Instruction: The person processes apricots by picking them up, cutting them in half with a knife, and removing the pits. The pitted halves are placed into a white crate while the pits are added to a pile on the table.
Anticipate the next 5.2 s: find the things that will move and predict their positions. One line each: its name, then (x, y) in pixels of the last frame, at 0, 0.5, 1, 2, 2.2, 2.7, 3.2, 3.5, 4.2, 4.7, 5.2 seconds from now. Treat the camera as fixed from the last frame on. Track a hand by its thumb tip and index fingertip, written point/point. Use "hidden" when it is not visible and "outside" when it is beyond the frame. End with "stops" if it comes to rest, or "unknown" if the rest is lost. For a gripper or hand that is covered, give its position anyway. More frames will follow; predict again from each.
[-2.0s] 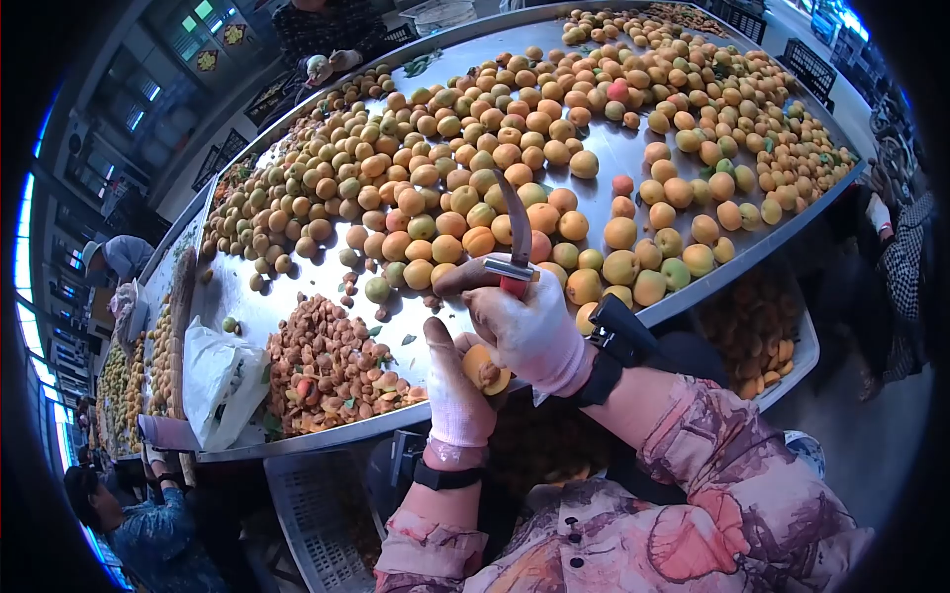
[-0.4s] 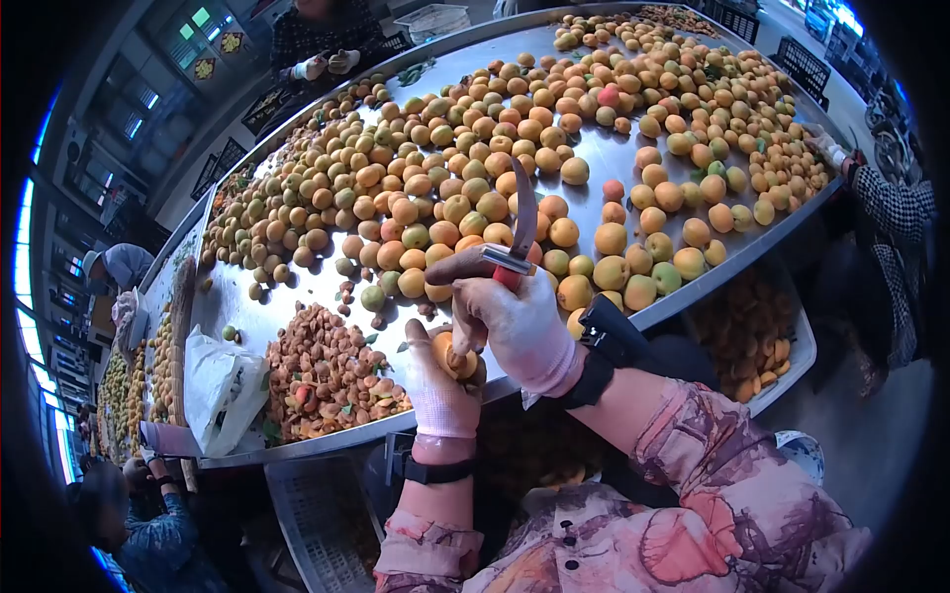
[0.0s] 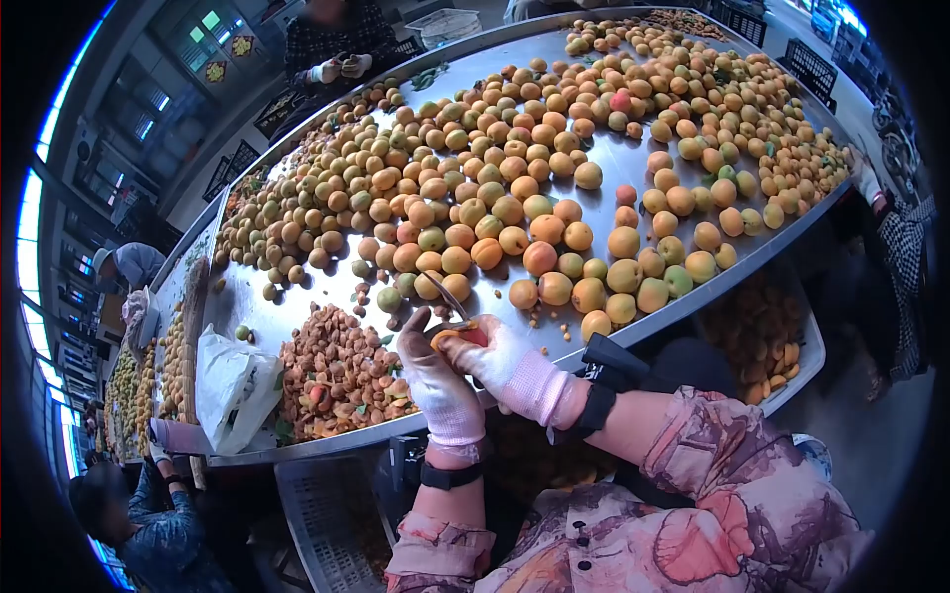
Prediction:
curved knife with red handle: (462, 313) (459, 308) (520, 278) (456, 365) (437, 376) (406, 394) (404, 378) (400, 372) (450, 340) stops
orange apricot half: (457, 339) (465, 405) hidden hidden hidden hidden hidden hidden hidden hidden hidden
yellow-orange apricot: (554, 288) (554, 288) (539, 291) (424, 356) (405, 369) (355, 412) (322, 425) (342, 393) (424, 346) (443, 341) (441, 342)
left hand: (406, 338)/(424, 312) (452, 372)/(480, 382) (459, 375)/(475, 368) (428, 363)/(427, 336) (411, 379)/(413, 351) (350, 419)/(373, 390) (316, 437)/(340, 403) (338, 401)/(357, 372) (396, 357)/(434, 324) (402, 345)/(453, 310) (398, 349)/(448, 314)
right hand: (445, 339)/(455, 334) (460, 336)/(472, 331) (539, 300)/(546, 283) (491, 382)/(485, 362) (475, 390)/(470, 372) (428, 398)/(430, 387) (435, 383)/(437, 370) (414, 397)/(429, 385) (465, 375)/(472, 363) (471, 368)/(477, 351) (471, 368)/(474, 349)

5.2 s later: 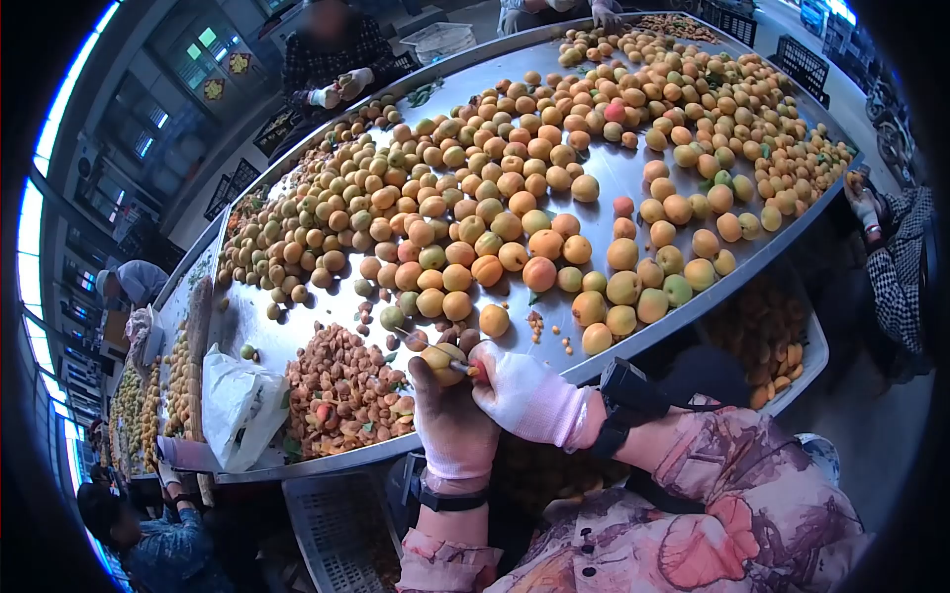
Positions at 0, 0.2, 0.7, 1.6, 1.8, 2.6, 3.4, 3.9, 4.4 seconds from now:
curved knife with red handle: (454, 363) (451, 365) (448, 358) (469, 371) (470, 373) (463, 366) (466, 362) (471, 372) (476, 321)
yellow-orange apricot: (442, 363) (441, 367) (432, 364) (436, 365) (441, 366) (434, 358) (445, 356) (384, 353) (479, 369)
left hand: (402, 369)/(449, 334) (405, 372)/(449, 338) (388, 369)/(450, 332) (427, 371)/(443, 342) (440, 371)/(443, 340) (414, 370)/(441, 331) (444, 367)/(445, 335) (363, 364)/(394, 336) (434, 357)/(462, 334)
right hand: (473, 386)/(476, 367) (472, 387)/(475, 368) (467, 406)/(467, 419) (499, 383)/(499, 367) (502, 383)/(500, 367) (491, 383)/(492, 370) (494, 384)/(494, 375) (499, 383)/(500, 375) (469, 339)/(490, 347)

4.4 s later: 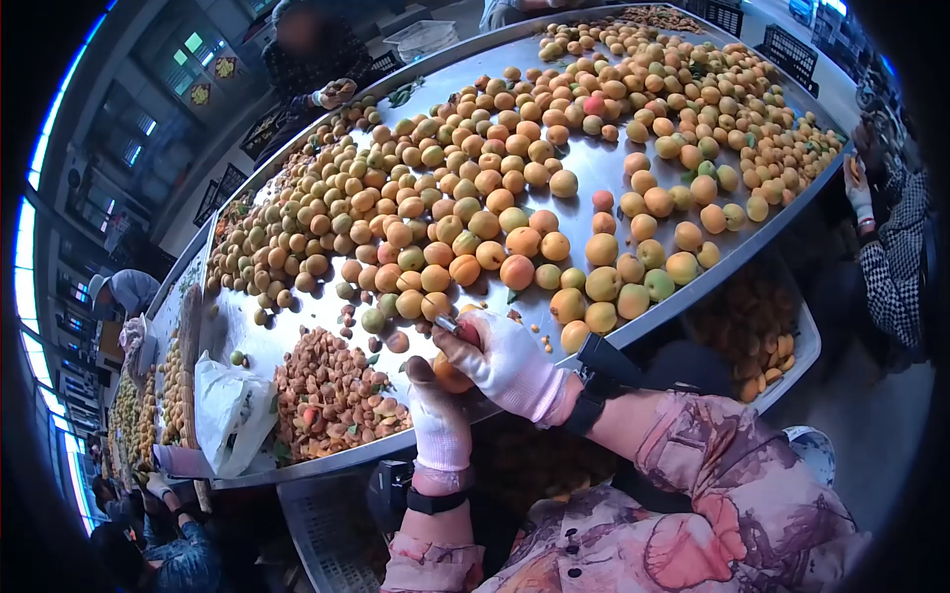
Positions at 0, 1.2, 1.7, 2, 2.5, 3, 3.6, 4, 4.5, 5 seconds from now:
curved knife with red handle: (445, 323) (489, 296) (478, 309) (472, 316) (477, 298) (457, 415) (558, 241) (583, 214) (633, 168) (619, 174)
yellow-orange apricot: (451, 371) (428, 381) (472, 364) (465, 363) (468, 365) hidden hidden hidden hidden hidden
left hand: (405, 360)/(437, 335) (401, 356)/(434, 356) (472, 366)/(477, 361) (458, 367)/(468, 359) (453, 369)/(455, 359) (348, 366)/(337, 353) (444, 327)/(422, 327) (396, 397)/(381, 386) (503, 315)/(483, 296) (541, 318)/(534, 304)
right hand: (438, 341)/(462, 349) (473, 319)/(470, 346) (469, 334)/(476, 348) (462, 343)/(476, 348) (462, 328)/(466, 338) (478, 430)/(496, 415) (543, 271)/(543, 292) (565, 239)/(559, 256) (625, 193)/(616, 205) (609, 202)/(602, 209)

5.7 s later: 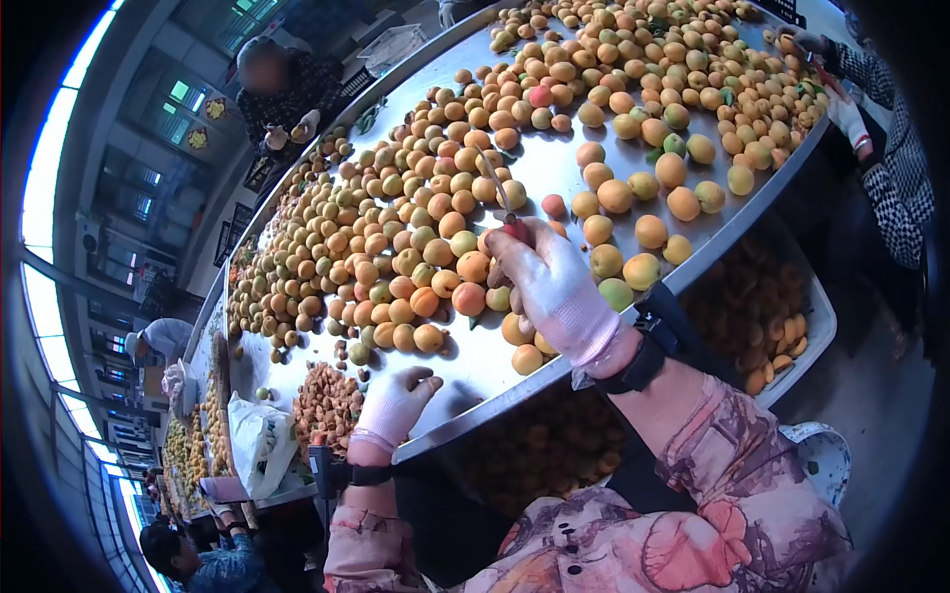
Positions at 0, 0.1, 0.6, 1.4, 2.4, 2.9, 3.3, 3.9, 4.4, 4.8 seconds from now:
curved knife with red handle: (506, 206) (508, 207) (447, 265) (382, 383) (368, 402) (381, 407) (392, 417) (388, 407) stops
greenish-yellow apricot: (517, 328) (517, 328) (450, 342) (390, 394) (359, 410) (365, 406) (377, 415) (374, 402) (366, 400) (365, 401)
left hand: (438, 385)/(430, 380) (477, 348)/(464, 343) (443, 340)/(446, 320) (396, 401)/(377, 378) (333, 428)/(353, 392) (342, 422)/(359, 392) (379, 431)/(341, 386) (352, 413)/(363, 385) (349, 414)/(364, 386) (380, 414)/(350, 386)
right hand: (494, 241)/(493, 250) (496, 239)/(494, 248) (453, 299)/(458, 299) (398, 407)/(410, 396) (377, 437)/(384, 440) (398, 430)/(405, 417) (414, 430)/(421, 419) (405, 426)/(414, 416) (404, 422)/(414, 413) (414, 423)/(422, 411)

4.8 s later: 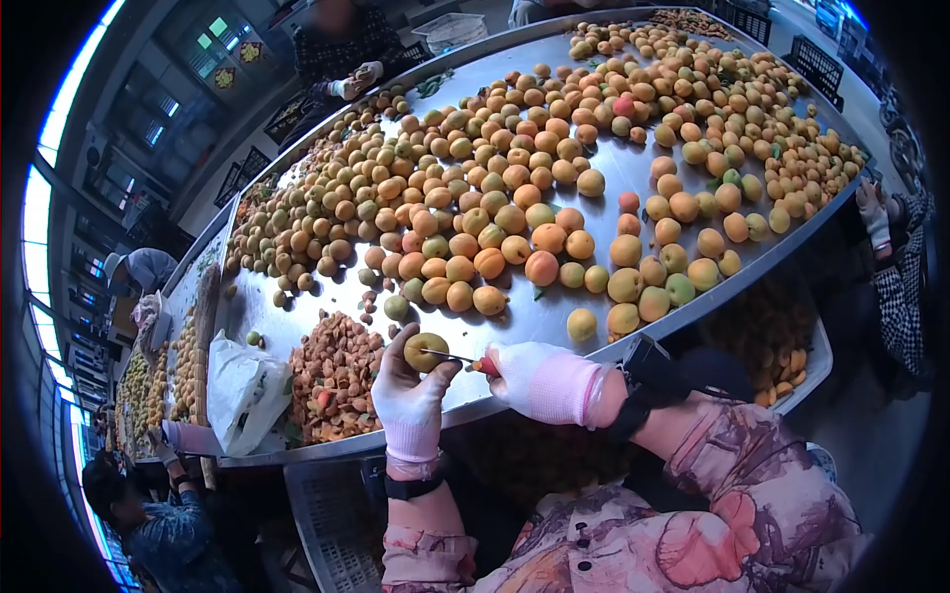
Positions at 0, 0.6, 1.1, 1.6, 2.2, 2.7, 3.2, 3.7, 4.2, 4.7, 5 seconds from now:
curved knife with red handle: (463, 359) (462, 349) (454, 323) (444, 352) (452, 413) (479, 360) (511, 319) (537, 281) (512, 295) (529, 275) (529, 270)
greenish-yellow apricot: (426, 351) (378, 351) (452, 359) (464, 373) (479, 395) (491, 413) (464, 390) (485, 395) (482, 390) (475, 384) (475, 383)
left hand: (454, 365)/(417, 328) (347, 363)/(381, 335) (427, 353)/(461, 348) (438, 358)/(469, 353) (493, 388)/(491, 377) (478, 390)/(490, 381) (468, 402)/(460, 369) (495, 382)/(472, 352) (425, 367)/(474, 364) (423, 367)/(465, 358) (420, 367)/(467, 356)
right hand: (492, 379)/(497, 369) (486, 373)/(492, 362) (456, 345)/(473, 347) (457, 373)/(475, 364) (477, 412)/(477, 394) (476, 385)/(484, 379) (491, 355)/(489, 359) (490, 296)/(487, 330) (470, 339)/(466, 312) (483, 293)/(479, 309) (489, 279)/(491, 299)

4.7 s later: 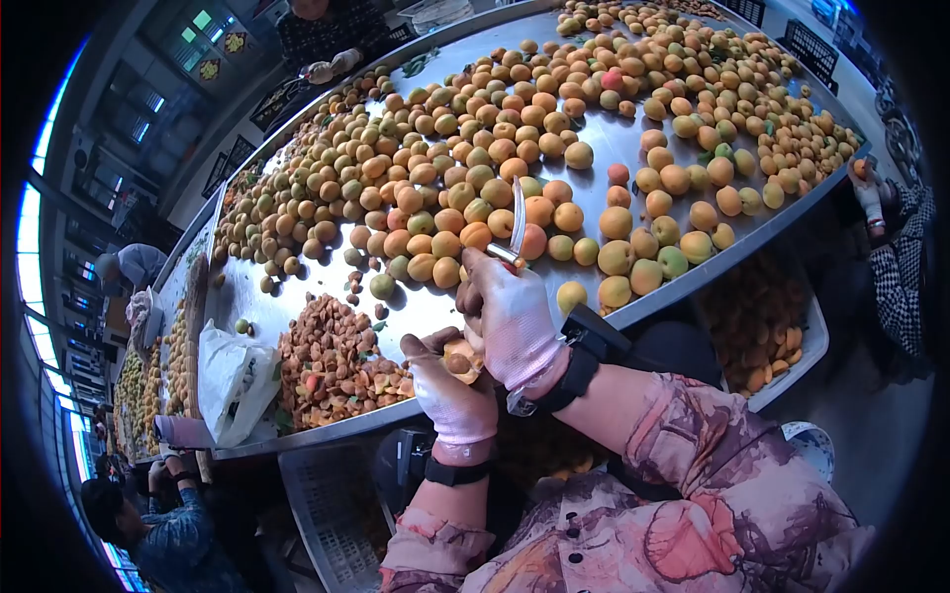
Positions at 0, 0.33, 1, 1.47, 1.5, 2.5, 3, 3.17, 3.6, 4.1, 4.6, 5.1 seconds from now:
curved knife with red handle: (514, 245) (513, 240) (441, 285) (461, 287) (467, 276) (463, 323) (470, 345) (468, 343) (468, 346) (460, 368) (407, 352) (435, 310)
greenish-yellow apricot: (462, 360) (460, 359) (433, 356) (483, 422) (492, 436) hidden hidden hidden hidden hidden hidden hidden
yellow apricot: (572, 298) (572, 298) (572, 298) (572, 298) (567, 299) (445, 339) (455, 344) (456, 347) (456, 348) (449, 366) (415, 349) (416, 314)
left hand: (407, 344)/(450, 334) (403, 344)/(452, 332) (368, 343)/(416, 324) (469, 386)/(490, 391) (498, 404)/(503, 411) (446, 359)/(432, 323) (433, 349)/(446, 321) (434, 349)/(450, 325) (448, 362)/(449, 328) (433, 385)/(435, 352) (389, 376)/(393, 336) (389, 316)/(413, 297)
right hand: (466, 264)/(462, 280) (472, 250)/(475, 271) (419, 312)/(432, 312) (462, 307)/(473, 296) (474, 297)/(486, 288) (468, 350)/(481, 334) (486, 361)/(493, 349) (487, 360)/(489, 344) (484, 364)/(488, 346) (468, 381)/(470, 366) (423, 398)/(427, 407) (453, 334)/(460, 328)

